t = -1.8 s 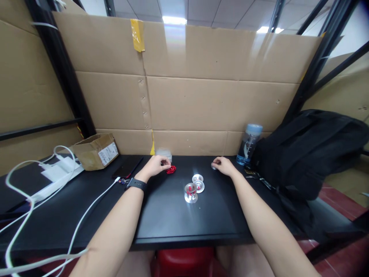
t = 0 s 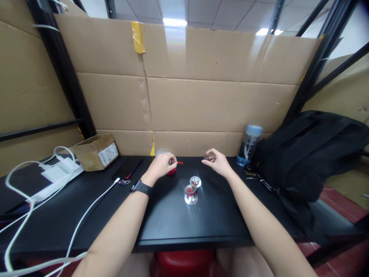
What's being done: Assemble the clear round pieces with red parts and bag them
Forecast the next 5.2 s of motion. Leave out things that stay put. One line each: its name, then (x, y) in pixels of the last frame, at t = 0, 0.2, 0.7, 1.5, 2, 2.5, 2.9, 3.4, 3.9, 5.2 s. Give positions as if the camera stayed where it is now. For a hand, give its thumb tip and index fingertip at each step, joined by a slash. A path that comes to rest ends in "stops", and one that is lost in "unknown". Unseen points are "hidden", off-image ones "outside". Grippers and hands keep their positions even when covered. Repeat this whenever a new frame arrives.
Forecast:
clear round suction cup: (207, 158) (214, 163) (215, 165) hidden hidden hidden hidden hidden hidden hidden
clear round suction cup: (195, 182) (195, 182) (195, 182) (195, 182) (199, 180) (202, 170) (197, 170) (210, 160) (216, 165) (213, 168)
small red part: (180, 163) (171, 165) (170, 167) hidden hidden hidden hidden hidden hidden hidden
small red part: (195, 183) (195, 183) (195, 183) (195, 183) (199, 179) (201, 170) (196, 169) (182, 160) (171, 165) hidden
left hand: (177, 163)/(175, 165) (171, 165)/(170, 167) (169, 166)/(169, 168) (186, 170)/(186, 172) (193, 173)/(191, 174) (197, 170)/(196, 168) (197, 171)/(195, 169) (180, 160)/(179, 161) (169, 164)/(168, 165) (190, 186)/(193, 186)
right hand: (202, 161)/(207, 157) (210, 167)/(214, 163) (213, 169)/(214, 166) (204, 172)/(203, 168) (199, 177)/(201, 177) (198, 163)/(202, 166) (198, 170)/(200, 166) (206, 162)/(210, 157) (213, 169)/(215, 165) (211, 174)/(210, 165)

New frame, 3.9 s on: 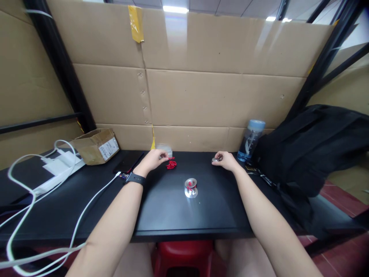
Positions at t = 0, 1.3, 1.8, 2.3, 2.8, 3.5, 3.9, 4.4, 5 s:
clear round suction cup: (190, 183) (191, 182) (189, 178) (193, 163) (215, 156) (211, 163) (211, 164) hidden hidden
clear round suction cup: (191, 192) (191, 192) (191, 192) (191, 192) (191, 192) (191, 192) (193, 193) (192, 168) (189, 164)
small red part: (190, 184) (190, 183) (189, 177) (191, 163) (167, 164) (170, 165) hidden hidden hidden
small red part: hidden hidden (189, 189) (189, 189) (189, 189) (189, 189) (192, 189) (190, 168) (188, 162)
left hand: (170, 158)/(168, 160) (190, 180)/(194, 180) (188, 178)/(189, 179) (191, 165)/(192, 164) (166, 166)/(166, 165) (171, 168)/(168, 167) (193, 191)/(194, 190) (190, 167)/(190, 169) (189, 162)/(186, 163)
right hand: (213, 164)/(216, 160) (211, 168)/(210, 159) (199, 171)/(195, 161) (189, 172)/(186, 159) (211, 161)/(212, 150) (211, 168)/(210, 161) (211, 169)/(207, 160) (198, 171)/(193, 164) (188, 173)/(187, 165)

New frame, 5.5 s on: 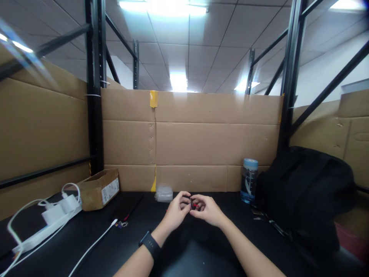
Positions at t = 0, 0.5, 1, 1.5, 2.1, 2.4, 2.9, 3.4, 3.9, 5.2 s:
clear round suction cup: (194, 204) (202, 198) (214, 206) (214, 209) (213, 208) (214, 207) (214, 207) (214, 207) (214, 207) (213, 201)
small red part: (197, 205) (183, 200) (168, 209) (171, 213) hidden hidden hidden hidden hidden hidden
left hand: (193, 204)/(190, 197) (179, 200)/(182, 193) (165, 213)/(167, 204) (169, 219)/(170, 211) (164, 202)/(163, 203) (161, 221)/(159, 211) (164, 225)/(160, 212) (164, 224)/(161, 212) (167, 198)/(168, 197) (177, 200)/(177, 201)
right hand: (191, 214)/(189, 200) (200, 205)/(198, 198) (216, 211)/(214, 203) (216, 216)/(212, 205) (215, 214)/(214, 199) (221, 220)/(224, 213) (221, 225)/(224, 215) (223, 224)/(224, 216) (223, 200)/(225, 202) (211, 206)/(212, 198)

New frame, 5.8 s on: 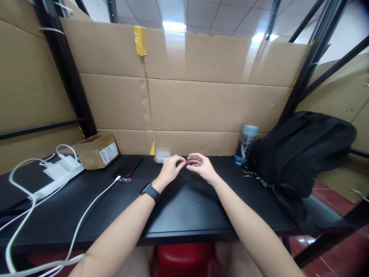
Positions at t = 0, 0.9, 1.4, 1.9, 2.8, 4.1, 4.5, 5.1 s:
clear round suction cup: hidden hidden hidden hidden (208, 167) (188, 160) (188, 161) (189, 165)
clear round suction cup: (189, 162) (188, 161) (189, 163) (195, 176) stops
small red part: (185, 162) (186, 161) (189, 164) (197, 173) (197, 173) hidden hidden hidden
small red part: hidden hidden hidden hidden (170, 163) (183, 159) (184, 161) (187, 164)
left hand: (186, 162)/(186, 163) (186, 162)/(187, 162) (185, 161)/(186, 160) (167, 162)/(170, 162) (170, 163)/(171, 164) (186, 159)/(187, 161) (185, 162)/(186, 162) (187, 166)/(187, 163)
right hand: (187, 168)/(189, 157) (186, 167)/(190, 159) (190, 162)/(190, 167) (196, 166)/(197, 169) (207, 170)/(206, 163) (185, 167)/(188, 157) (186, 163)/(188, 163) (191, 167)/(190, 171)

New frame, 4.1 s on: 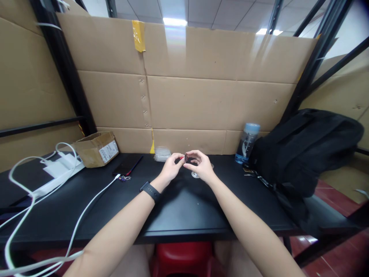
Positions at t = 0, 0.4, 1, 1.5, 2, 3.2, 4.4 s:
clear round suction cup: (187, 158) (188, 160) (189, 163) (187, 174) (185, 178) (185, 178) (188, 163)
clear round suction cup: (195, 175) (195, 175) (195, 175) (195, 175) (195, 174) (196, 174) (190, 163)
small red part: (183, 158) (184, 160) (187, 162) (186, 171) (185, 175) (185, 175) (187, 161)
small clear plastic bag: hidden hidden hidden hidden hidden (183, 156) (188, 167)
left hand: (186, 158)/(186, 159) (185, 160)/(185, 160) (186, 165)/(187, 162) (187, 175)/(187, 172) (177, 166)/(179, 165) (180, 164)/(185, 162) (186, 162)/(186, 163)
right hand: (184, 165)/(188, 155) (186, 162)/(188, 161) (190, 166)/(190, 169) (188, 170)/(189, 173) (196, 172)/(195, 170) (198, 173)/(196, 171) (189, 161)/(192, 162)

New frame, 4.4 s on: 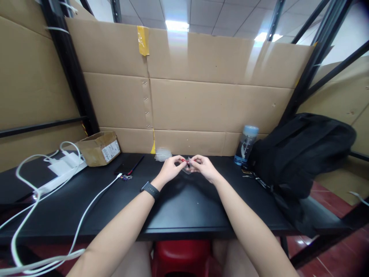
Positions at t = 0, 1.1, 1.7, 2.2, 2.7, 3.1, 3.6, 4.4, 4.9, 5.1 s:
clear round suction cup: (191, 164) (194, 167) (195, 171) (198, 170) (196, 173) stops
small red part: hidden (195, 167) (199, 171) (200, 169) (197, 173) stops
left hand: (187, 163)/(187, 165) (185, 178)/(188, 174) (187, 181)/(189, 181) (184, 181)/(190, 180) (182, 181)/(190, 181) (182, 182)/(191, 181) (182, 185)/(189, 184) (182, 184)/(191, 183) (180, 181)/(189, 181) (181, 181)/(189, 182)
right hand: (190, 162)/(192, 163) (191, 174)/(189, 166) (193, 179)/(190, 171) (197, 179)/(194, 170) (193, 185)/(194, 177) (193, 182)/(194, 178) (197, 185)/(197, 181) (196, 184)/(196, 179) stops

